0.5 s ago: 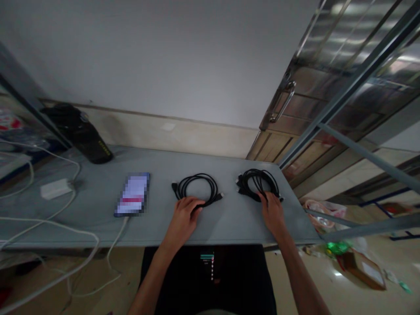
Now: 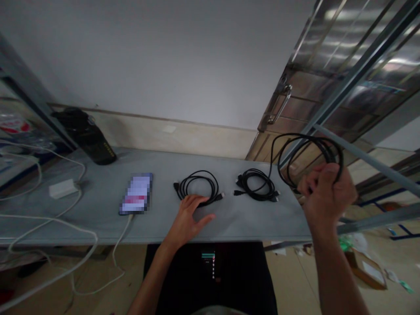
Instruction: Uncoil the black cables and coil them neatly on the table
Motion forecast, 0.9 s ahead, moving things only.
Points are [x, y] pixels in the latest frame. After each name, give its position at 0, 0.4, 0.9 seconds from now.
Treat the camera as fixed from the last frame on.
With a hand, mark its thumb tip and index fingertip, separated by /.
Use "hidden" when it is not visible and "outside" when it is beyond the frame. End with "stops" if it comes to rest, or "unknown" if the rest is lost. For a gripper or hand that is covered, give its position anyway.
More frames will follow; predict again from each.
black coiled cable: [311, 162] [245, 187] [227, 210]
left hand: [212, 216]/[209, 200] [219, 235]/[219, 207] [211, 213]/[212, 217]
right hand: [335, 164]/[316, 175] [250, 197]/[245, 206] [219, 221]/[214, 225]

